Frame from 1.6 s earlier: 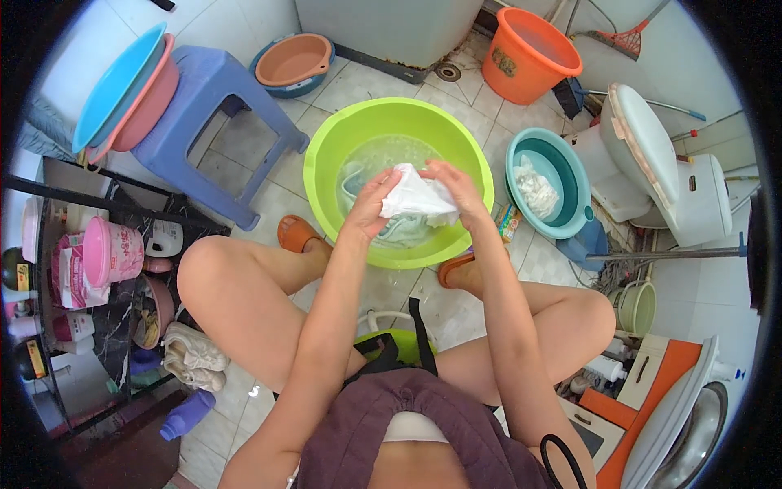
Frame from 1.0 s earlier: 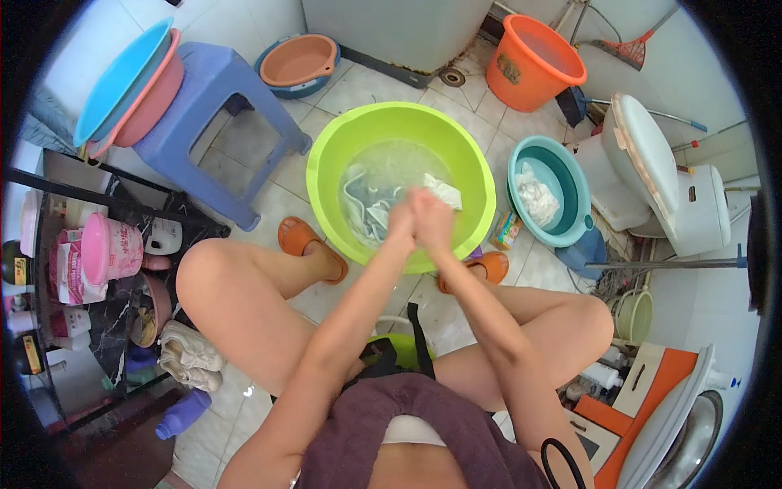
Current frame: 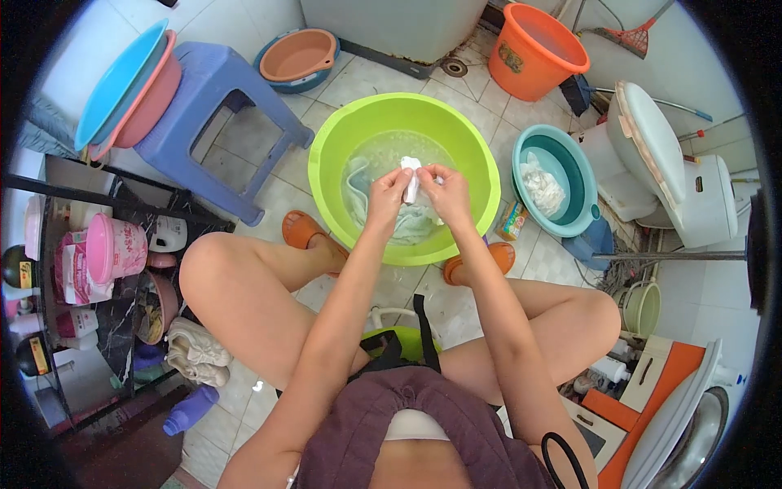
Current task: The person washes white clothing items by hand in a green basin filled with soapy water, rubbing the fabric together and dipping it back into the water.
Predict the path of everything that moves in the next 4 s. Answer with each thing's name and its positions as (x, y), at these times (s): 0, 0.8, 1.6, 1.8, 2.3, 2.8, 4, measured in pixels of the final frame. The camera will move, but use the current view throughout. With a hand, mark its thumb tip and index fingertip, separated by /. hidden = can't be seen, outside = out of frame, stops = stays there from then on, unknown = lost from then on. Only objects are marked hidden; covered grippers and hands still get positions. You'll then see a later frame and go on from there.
white garment: (412, 183) (414, 180) (440, 190) (438, 193) (425, 190) (454, 198) (415, 189)
left hand: (403, 166)/(416, 175) (400, 167)/(411, 170) (415, 187)/(428, 195) (417, 180)/(426, 191) (397, 169)/(407, 175) (423, 192)/(433, 197) (356, 171)/(368, 174)
right hand: (421, 174)/(424, 175) (426, 173)/(426, 175) (413, 185)/(412, 195) (420, 181)/(421, 191) (441, 162)/(433, 174) (421, 191)/(425, 198) (365, 205)/(370, 200)

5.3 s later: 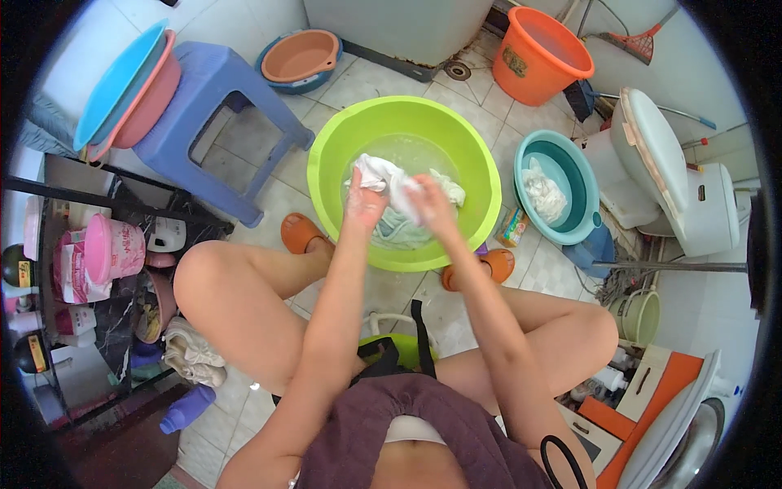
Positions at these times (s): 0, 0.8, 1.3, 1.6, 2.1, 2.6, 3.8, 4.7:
white garment: (393, 182) (425, 190) (406, 191) (410, 191) (399, 191) (404, 180) (390, 177) (385, 179)
left hand: (357, 165)/(371, 160) (412, 187)/(418, 198) (356, 173)/(368, 173) (380, 185)/(391, 192) (386, 188)/(385, 193) (381, 172)/(390, 173) (381, 160)/(394, 162) (383, 162)/(397, 164)
right hand: (407, 192)/(408, 186) (402, 166)/(400, 180) (360, 199)/(366, 192) (356, 206)/(371, 206) (402, 196)/(414, 180) (416, 175)/(432, 163) (399, 166)/(404, 170) (390, 155)/(400, 160)

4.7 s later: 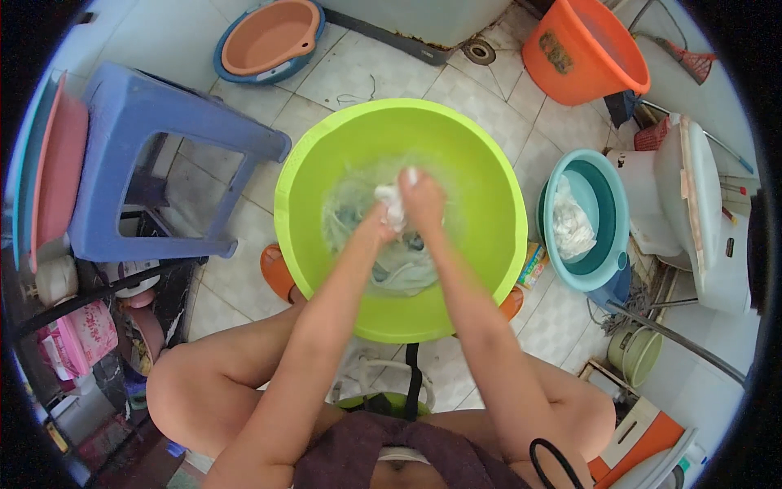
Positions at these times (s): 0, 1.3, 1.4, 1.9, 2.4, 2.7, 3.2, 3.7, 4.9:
white garment: (391, 204) (414, 190) (402, 199) (405, 195) (423, 202) (421, 204) (441, 234) (419, 205) (429, 283)
left hand: (390, 181)/(406, 184) (389, 170)/(410, 176) (396, 170)/(412, 181) (401, 214)/(394, 192) (407, 199)/(428, 202) (378, 210)/(369, 207) (381, 196)/(401, 182) (237, 104)/(255, 107) (514, 182)/(521, 143)
right hand: (398, 175)/(411, 179) (413, 198)/(423, 189) (379, 210)/(388, 205) (407, 210)/(422, 190) (402, 194)/(423, 195) (456, 188)/(452, 180) (570, 198)/(547, 172) (603, 184)/(591, 168) (505, 218)/(500, 210)

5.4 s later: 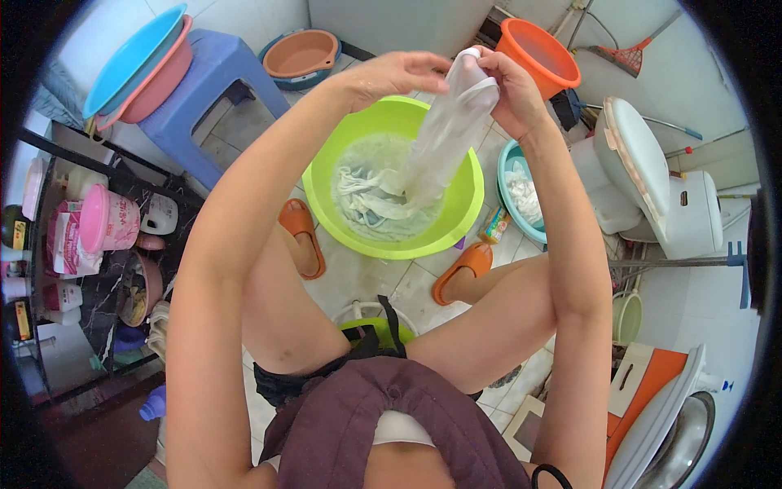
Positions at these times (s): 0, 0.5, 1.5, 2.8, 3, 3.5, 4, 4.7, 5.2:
white garment: (448, 128) (425, 115) (436, 113) (394, 104) (388, 104) (423, 122) (432, 138) (394, 186) (408, 171)
left hand: (444, 83)/(448, 78) (430, 54)/(429, 65) (425, 55)/(429, 69) (357, 0)/(385, 11) outside/(379, 5) (384, 76)/(371, 64) (439, 92)/(451, 99) (404, 145)/(409, 157) (391, 146)/(415, 148)
right hand: (484, 58)/(472, 56) (507, 66)/(496, 74) (526, 59)/(519, 56) (486, 121)/(486, 134) (451, 138)/(469, 134) (469, 58)/(464, 76) (482, 51)/(469, 62) (488, 236)/(490, 233) (448, 231)/(452, 229)

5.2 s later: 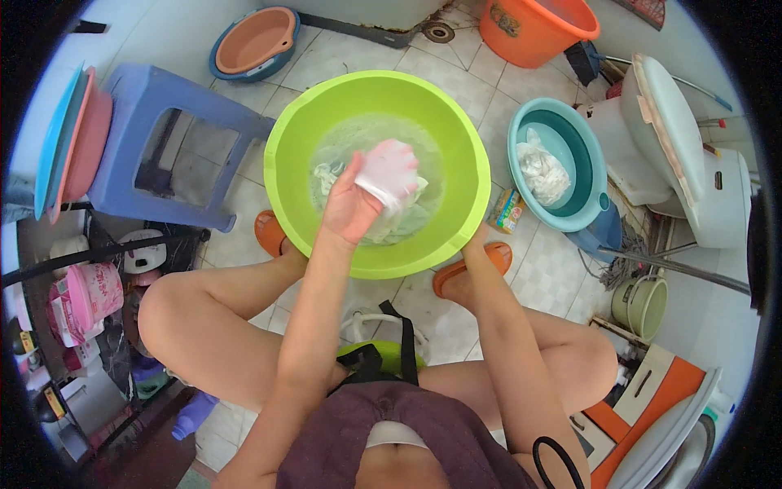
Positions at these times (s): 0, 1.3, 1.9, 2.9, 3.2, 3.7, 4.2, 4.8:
white garment: (386, 180) (400, 197) (426, 198) (367, 209) (361, 206) (375, 207) (393, 207) (417, 207)
purple soap bar: hidden hidden (506, 205) (391, 189) (400, 189) (414, 189) (468, 231) (474, 239)
left hand: (358, 152)/(394, 145) (377, 169)/(410, 163) (421, 171)/(449, 166) (375, 182)/(416, 176) (381, 184)/(417, 179) (397, 184)/(430, 183) unknown
right hand: (456, 217)/(460, 213) (465, 221)/(464, 218) (506, 212)/(505, 197) (392, 179)/(399, 172) (384, 182)/(392, 176) (415, 178)/(421, 176) (472, 216)/(476, 216) (518, 202)/(517, 200)

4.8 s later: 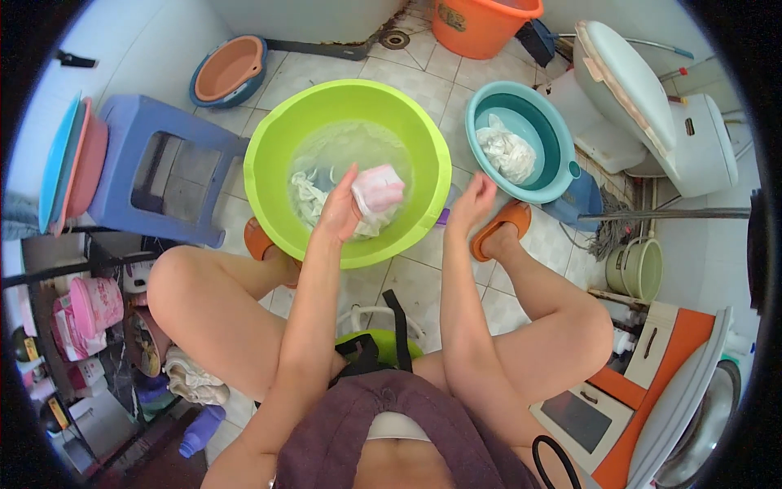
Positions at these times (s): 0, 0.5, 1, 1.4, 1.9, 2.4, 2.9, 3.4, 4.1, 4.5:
white garment: (375, 193) (356, 212) (350, 202) (346, 207) (342, 204) (338, 201) (342, 198) (367, 188) (340, 200) (355, 194)
left hand: (351, 164)/(385, 165) (359, 202)/(366, 201) (341, 188)/(356, 187) (372, 181)/(390, 190) (371, 190)/(381, 194) (351, 191)/(366, 198) (350, 188)/(363, 194) (353, 177)/(362, 181) (309, 207)/(317, 208) (347, 193)/(362, 194)
right hand: (477, 178)/(476, 176) (357, 187)/(357, 200) (357, 167)/(352, 181) (348, 183)/(357, 190) (347, 187)/(355, 194) (356, 171)/(366, 187) (344, 184)/(352, 195) (382, 140)/(381, 162) (322, 199)/(334, 208) (335, 190)/(349, 207)

